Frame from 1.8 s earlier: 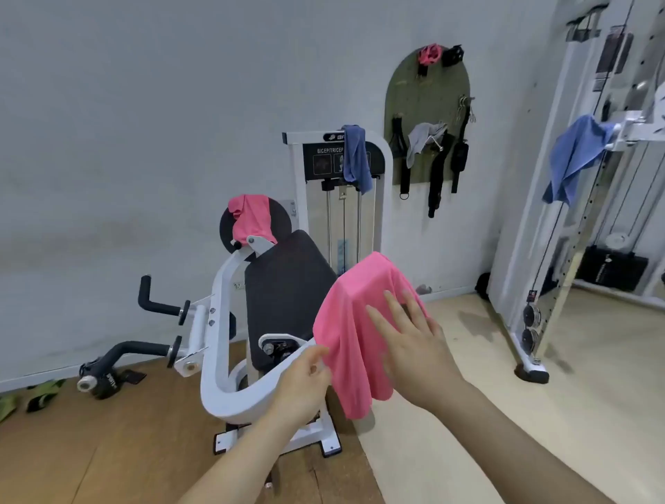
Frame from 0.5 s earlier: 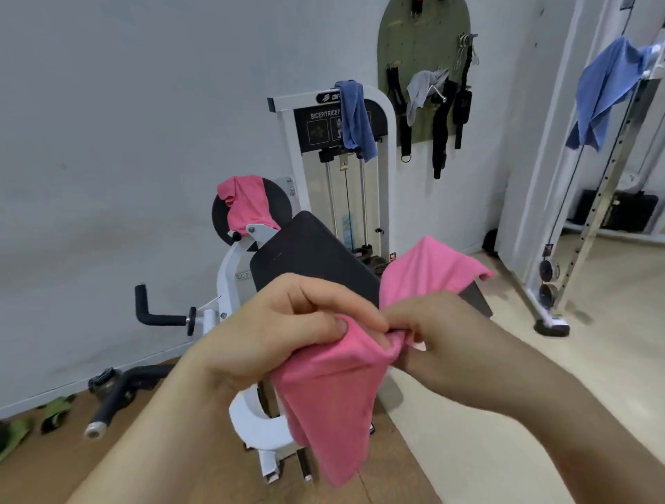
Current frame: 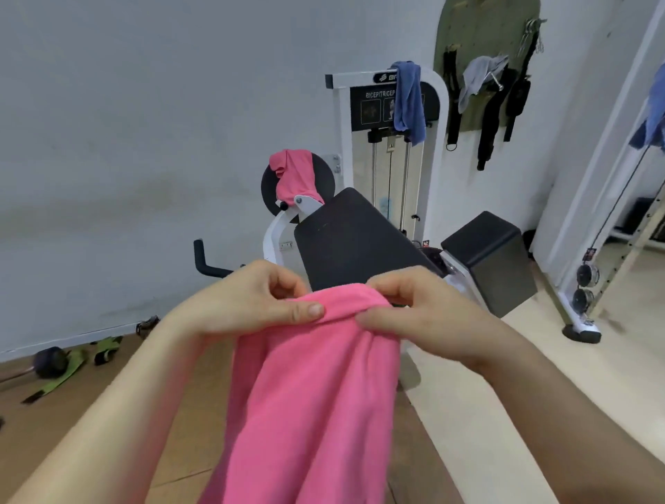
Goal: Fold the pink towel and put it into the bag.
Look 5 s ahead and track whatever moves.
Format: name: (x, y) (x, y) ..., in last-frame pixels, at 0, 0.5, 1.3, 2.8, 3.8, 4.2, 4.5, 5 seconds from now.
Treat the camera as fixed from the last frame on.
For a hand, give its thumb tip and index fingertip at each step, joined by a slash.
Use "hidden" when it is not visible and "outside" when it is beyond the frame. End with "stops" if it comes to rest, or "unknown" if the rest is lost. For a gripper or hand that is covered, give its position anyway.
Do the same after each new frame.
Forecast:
pink towel: (317, 400) (234, 297) (278, 247) (332, 227) (331, 223) (333, 230) (332, 232) (337, 229)
left hand: (330, 313)/(317, 318) (196, 291)/(192, 299) (226, 177)/(236, 179) (314, 216)/(316, 212) (321, 233)/(328, 231) (331, 286)/(339, 283) (332, 316)/(337, 302) (344, 304)/(356, 296)
right hand: (356, 317)/(361, 324) (294, 247)/(286, 243) (298, 239)/(298, 245) (350, 191)/(353, 191) (356, 213)/(362, 209) (368, 261)/(387, 249) (387, 259)/(389, 259) (400, 250)/(408, 244)

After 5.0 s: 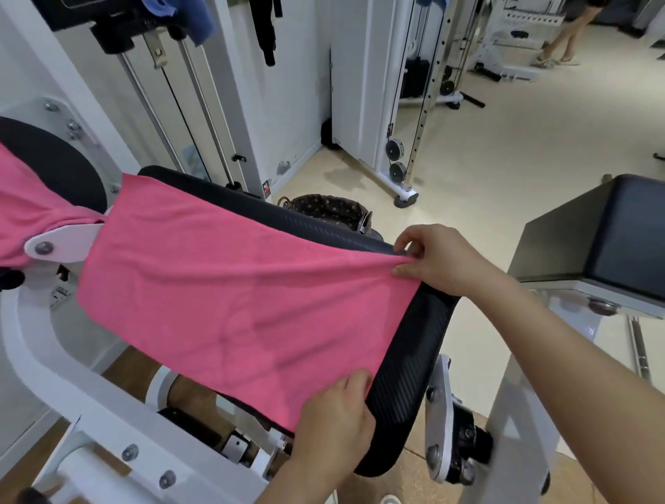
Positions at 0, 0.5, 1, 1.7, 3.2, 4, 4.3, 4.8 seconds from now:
pink towel: (244, 296) (257, 304) (264, 300) (262, 294) (173, 273) (140, 264) (22, 250) (196, 326)
left hand: (364, 421)/(373, 393) (261, 232)/(262, 215) (270, 223)/(270, 210) (371, 398)/(367, 403) (64, 307)/(75, 300) (32, 303)/(31, 300) outside (135, 219)/(136, 220)
right hand: (392, 271)/(396, 255) (416, 277)/(419, 270) (427, 252)/(426, 246) (416, 350)/(392, 312) (126, 180)/(136, 186) (133, 171)/(125, 166) (136, 182)/(147, 162) (304, 273)/(292, 266)

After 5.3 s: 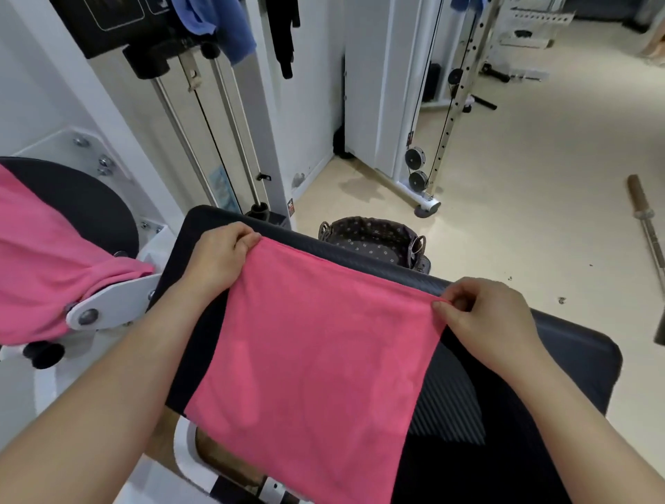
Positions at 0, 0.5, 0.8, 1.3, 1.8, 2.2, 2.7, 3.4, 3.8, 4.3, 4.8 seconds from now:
pink towel: (317, 369) (321, 356) (322, 353) (326, 339) (323, 342) (325, 338) (321, 349) (324, 310) (327, 308) (328, 310) (271, 281)
left hand: (255, 230)/(258, 236) (264, 216)/(263, 217) (268, 221)/(260, 213) (207, 391)/(197, 371) (192, 391)/(185, 386) (199, 413)/(210, 379) (187, 404)/(203, 398) (230, 242)/(236, 240) (239, 236)/(237, 232) (252, 256)/(248, 244) (153, 301)/(163, 285)
right hand: (440, 305)/(440, 311) (441, 285)/(440, 288) (437, 280)/(438, 267) outside/(383, 494) (403, 500)/(383, 483) outside/(354, 478) (387, 484)/(368, 484) (417, 284)/(409, 275) (414, 275)/(421, 264) (423, 287)/(421, 284) (369, 212)/(338, 209)

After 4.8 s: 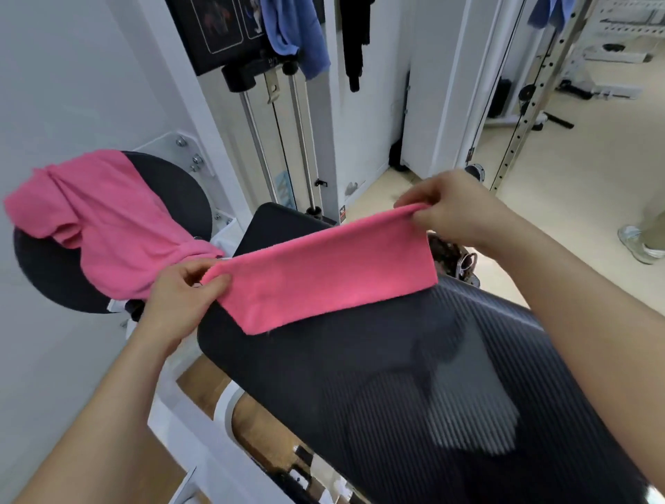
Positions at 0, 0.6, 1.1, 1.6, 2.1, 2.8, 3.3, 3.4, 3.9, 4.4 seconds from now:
pink towel: (327, 270) (336, 336) (341, 340) (339, 339) (342, 349) (348, 338) (348, 340) (345, 348) (331, 383) (329, 358)
left hand: (229, 276)/(240, 262) (321, 470)/(341, 393) (365, 422)/(356, 393) (357, 439)/(362, 408) (310, 427)/(319, 403) (267, 410)/(258, 382) (304, 443)/(316, 417) (303, 453)/(317, 443) (292, 446)/(319, 443) (308, 323)/(312, 307)
right hand: (422, 218)/(394, 212) (412, 266)/(398, 276) (397, 269)/(395, 263) (406, 281)/(395, 275) (376, 388)/(376, 339) (323, 458)/(326, 432) (314, 436)/(331, 439) (313, 436)/(326, 443) (316, 388)/(333, 354) (359, 331)/(367, 339)

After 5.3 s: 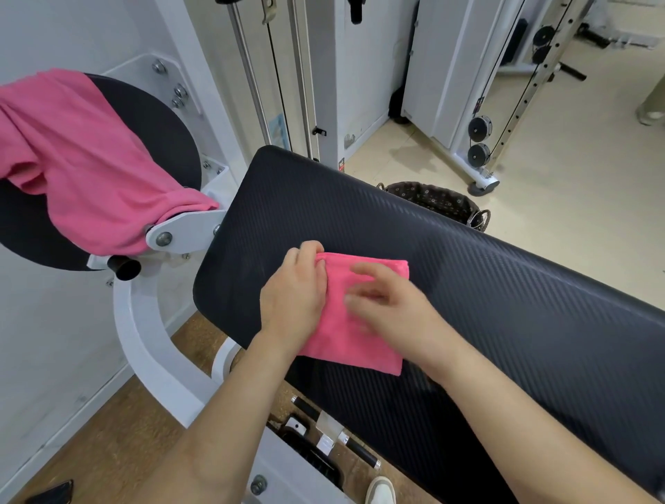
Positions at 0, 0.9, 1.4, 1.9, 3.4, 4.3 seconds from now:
pink towel: (351, 314) (351, 306) (356, 339) (363, 389) (374, 356) hidden
left hand: (321, 259)/(318, 250) (325, 377)/(343, 341) (336, 383)/(353, 379) (339, 423)/(347, 397) (356, 369)/(360, 350) unknown
right hand: (345, 296)/(343, 268) (368, 368)/(360, 325) (389, 394)/(376, 366) (401, 422)/(390, 411) (395, 349)/(397, 320) outside

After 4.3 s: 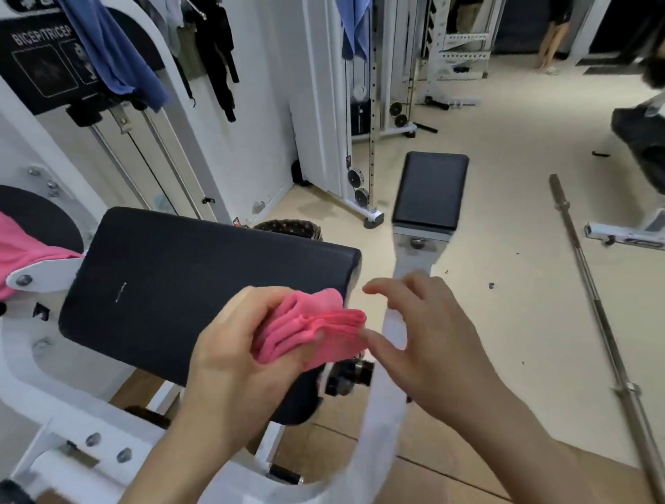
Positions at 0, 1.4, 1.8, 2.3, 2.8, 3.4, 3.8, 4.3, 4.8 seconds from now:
pink towel: (309, 328) (521, 168) (440, 149) (346, 167) (272, 216) (262, 240) stops
left hand: (333, 331)/(312, 306) (507, 162)/(505, 155) (438, 161)/(428, 149) (340, 176)/(337, 167) (263, 231)/(261, 225) (256, 250)/(252, 251) (268, 256)/(256, 252) (275, 261)/(268, 256) (270, 251)/(256, 253)
right hand: (357, 328)/(359, 293) (531, 166)/(533, 158) (453, 142)/(450, 137) (358, 165)/(354, 161) (279, 205)/(268, 208) (273, 236)/(256, 241) (260, 231)/(254, 236) (286, 244)/(276, 243) (264, 236)/(258, 235)

